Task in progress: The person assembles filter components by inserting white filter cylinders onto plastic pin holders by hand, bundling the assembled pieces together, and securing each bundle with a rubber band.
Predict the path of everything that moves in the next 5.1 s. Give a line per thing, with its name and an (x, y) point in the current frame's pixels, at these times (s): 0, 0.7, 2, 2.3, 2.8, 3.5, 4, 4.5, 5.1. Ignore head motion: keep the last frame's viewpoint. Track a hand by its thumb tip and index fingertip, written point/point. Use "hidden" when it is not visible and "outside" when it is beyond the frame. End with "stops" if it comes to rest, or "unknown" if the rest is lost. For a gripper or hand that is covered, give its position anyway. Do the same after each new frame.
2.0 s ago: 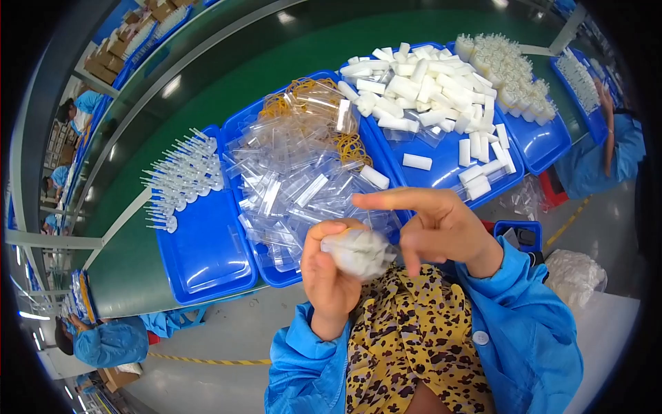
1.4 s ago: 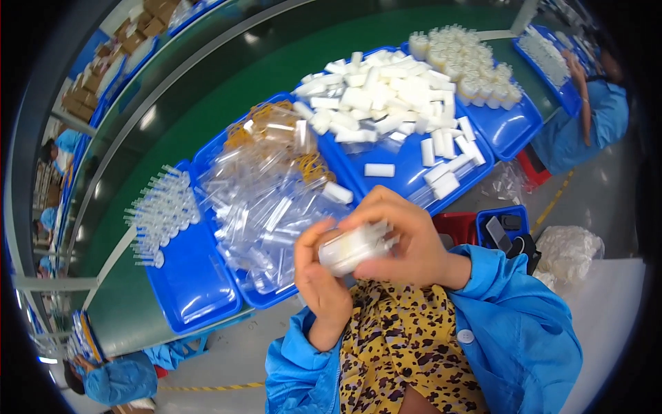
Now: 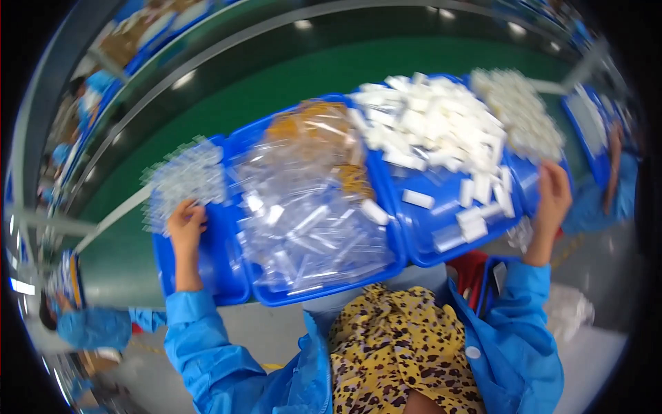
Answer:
white plastic pin holder: hidden (183, 223) (359, 256) (359, 255) (367, 253) (371, 246) (379, 240) (385, 244) (385, 247)
white filter cylinder: hidden (497, 196) (415, 240) (406, 247) (407, 240) (411, 243) (416, 237) (394, 242) (390, 252)
left hand: (201, 208)/(195, 199) (193, 229)/(187, 225) (357, 268)/(361, 256) (359, 268)/(363, 259) (368, 270)/(372, 252) (369, 264)/(371, 249) (386, 263)/(385, 246) (387, 265)/(377, 242) (392, 270)/(376, 248)
right hand: (543, 171)/(543, 163) (504, 190)/(508, 175) (425, 245)/(431, 221) (420, 243)/(417, 227) (421, 240)/(424, 225) (423, 238)/(430, 226) (430, 232)/(437, 221) (413, 248)/(409, 230) (412, 245)/(407, 235)

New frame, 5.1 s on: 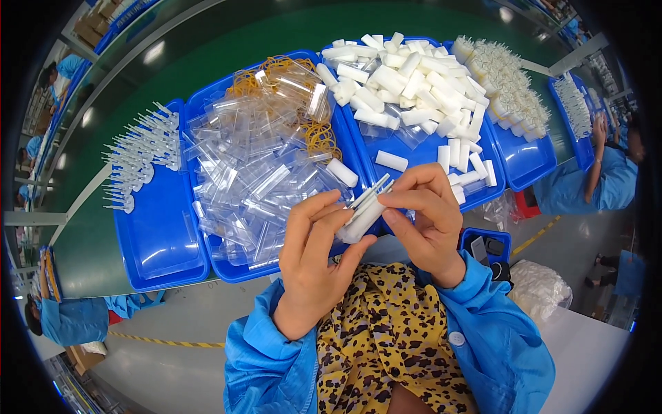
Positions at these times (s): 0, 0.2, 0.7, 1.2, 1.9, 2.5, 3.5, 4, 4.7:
white plastic pin holder: (358, 212) (354, 216) (346, 216) (341, 204) (342, 204) (361, 216) (346, 209) (361, 209) (350, 207)
white filter cylinder: (363, 218) (359, 226) (360, 228) (360, 212) (374, 208) (370, 225) (360, 219) (368, 219) (360, 223)
white filter cylinder: (391, 160) (391, 160) (408, 147) (406, 192) (368, 201) (364, 218) (355, 207) (358, 198) (343, 192)
white filter cylinder: (416, 116) (416, 116) (416, 116) (416, 116) (416, 116) (420, 120) (389, 202) (366, 211) (360, 202)
left hand: (365, 239)/(348, 213) (364, 240)/(343, 222) (338, 233)/(336, 225) (342, 225)/(337, 215) (359, 229)/(344, 216) (362, 237)/(347, 216) (348, 224)/(341, 215) (365, 238)/(356, 208) (340, 229)/(340, 216)
right hand: (388, 210)/(382, 199) (412, 195)/(412, 177) (413, 152)/(406, 141) (420, 183)/(426, 170) (388, 203)/(386, 181) (427, 131)/(422, 113) (404, 201)/(388, 181) (391, 209)/(389, 198) (416, 147)/(417, 129)

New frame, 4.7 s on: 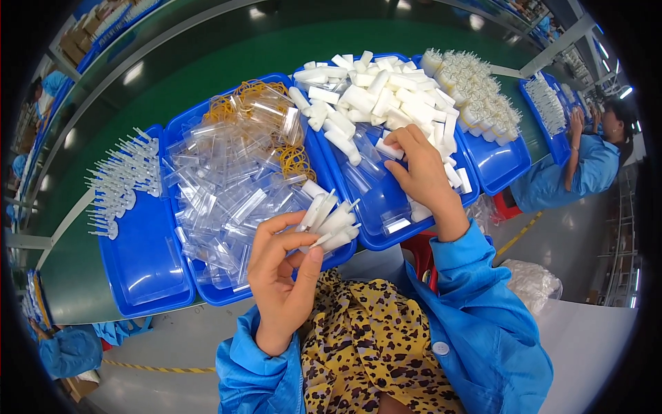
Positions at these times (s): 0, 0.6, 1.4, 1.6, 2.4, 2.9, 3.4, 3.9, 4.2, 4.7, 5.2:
white plastic pin holder: (327, 226) (320, 219) (326, 223) (325, 221) (336, 224) (347, 232) (334, 228) (333, 228) (331, 234) (314, 221) (319, 224)
white filter cylinder: (390, 149) (378, 198) (356, 210) (369, 203) (349, 219) (354, 236) (342, 235) (341, 243) (341, 248) hidden hidden
white filter cylinder: (411, 171) (411, 171) (411, 171) (411, 171) (411, 171) (411, 171) (411, 171) (409, 162) (417, 152) (374, 212) (342, 219)
left hand: (318, 248)/(317, 235) (321, 242)/(315, 231) (330, 247)/(307, 233) (333, 247)/(307, 234) (345, 251)/(316, 234) (353, 259)/(324, 235) (340, 254)/(316, 229) (319, 245)/(321, 232) (326, 244)/(327, 234) (314, 237)/(310, 226) (318, 238)/(317, 228)
right hand: (390, 163)/(390, 145) (396, 188)/(395, 169) (374, 211)/(370, 193) (390, 204)/(393, 187) (366, 216)/(365, 203) (354, 241)/(352, 215) (375, 221)/(374, 197) (413, 169)/(417, 161) (418, 157)/(418, 150) (390, 213)/(398, 191) (357, 218)/(362, 203)

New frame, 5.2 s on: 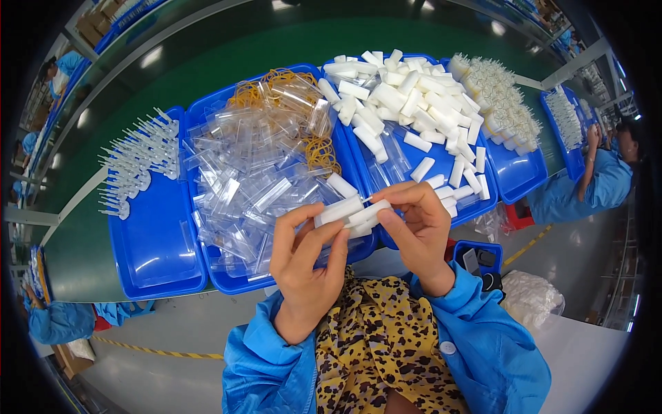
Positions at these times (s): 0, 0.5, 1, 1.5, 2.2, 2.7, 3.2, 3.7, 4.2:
white plastic pin holder: (341, 217) (346, 216) (318, 233) (289, 252) (257, 237) (298, 232) (345, 209) (351, 215) (353, 220)
white filter cylinder: (368, 214) (350, 224) (317, 244) (279, 263) hidden hidden hidden hidden hidden
clear plastic tube: hidden hidden hidden hidden hidden (380, 130) (405, 240) (401, 237) (403, 210)
left hand: (339, 232)/(339, 221) (339, 241)/(331, 217) (320, 267)/(283, 199) (303, 281)/(274, 219) (263, 264)/(249, 205) (310, 258)/(281, 220) (357, 233)/(331, 220) (360, 241)/(350, 217) (367, 246)/(354, 225)
right hand: (380, 214)/(386, 200) (367, 234)/(372, 195) (330, 261)/(325, 206) (299, 283)/(283, 223) (341, 119)/(333, 114) (388, 145)/(372, 118) (413, 238)/(384, 194) (402, 237)/(382, 208) (411, 212)/(400, 184)

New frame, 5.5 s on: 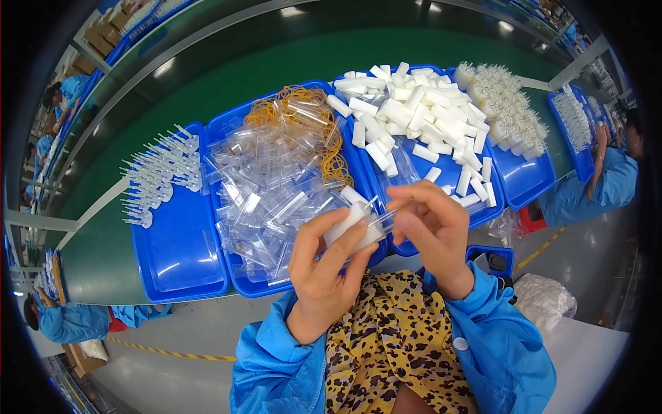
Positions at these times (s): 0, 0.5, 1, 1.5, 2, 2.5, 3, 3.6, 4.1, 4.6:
white plastic pin holder: (352, 230) (352, 226) (358, 229) (326, 223) (322, 242) (338, 241) (339, 236) hidden hidden hidden
clear plastic tube: (381, 225) (383, 200) (369, 230) (340, 225) (333, 247) (343, 243) hidden hidden hidden hidden
clear plastic tube: hidden hidden hidden hidden (414, 190) (421, 227) (381, 251) (380, 193) (520, 232) (526, 247)
left hand: (364, 248)/(362, 223) (355, 250)/(356, 223) (350, 253)/(351, 232) (333, 252)/(307, 223) (306, 257)/(295, 245) (341, 257)/(322, 256) (341, 249)/(335, 235) (340, 251)/(345, 241) (362, 294)/(378, 275) (372, 316)/(387, 296)
right hand: (396, 222)/(394, 191) (363, 260)/(394, 168) (367, 254)/(379, 196) (398, 198)/(402, 170) (408, 204)/(414, 181) (427, 203)/(410, 199) (381, 242)/(366, 223) (380, 195)/(376, 180) (528, 235)/(533, 220) (524, 248)/(535, 239)

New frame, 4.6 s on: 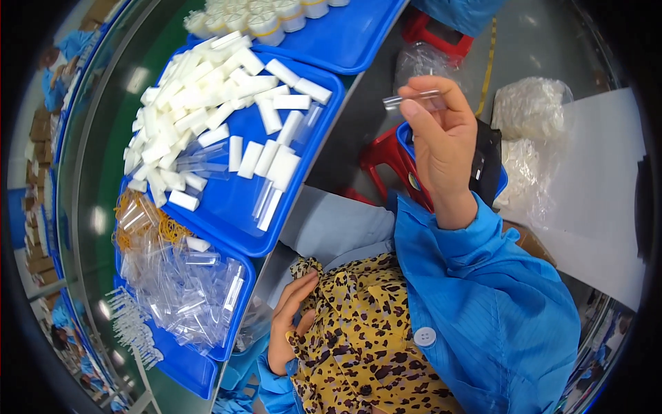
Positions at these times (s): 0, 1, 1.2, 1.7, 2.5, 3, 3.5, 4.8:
white plastic pin holder: hidden hidden hidden hidden (297, 110) (297, 110) (297, 110) (283, 120)
clear plastic tube: (412, 100) (485, 119) hidden hidden hidden hidden hidden hidden
left hand: (319, 308)/(318, 279) (242, 314)/(238, 307) (288, 301)/(290, 294) (348, 230)/(353, 224) (327, 116)/(328, 114) (307, 136)/(304, 135) (378, 132)/(385, 129) (281, 121)/(273, 127)
right hand: (407, 106)/(417, 79) (491, 108)/(483, 87) (538, 136)/(537, 123) (459, 192)/(484, 183) (462, 181)/(488, 170) (464, 206)/(495, 190) (461, 224)/(486, 212) (452, 228)/(474, 229)

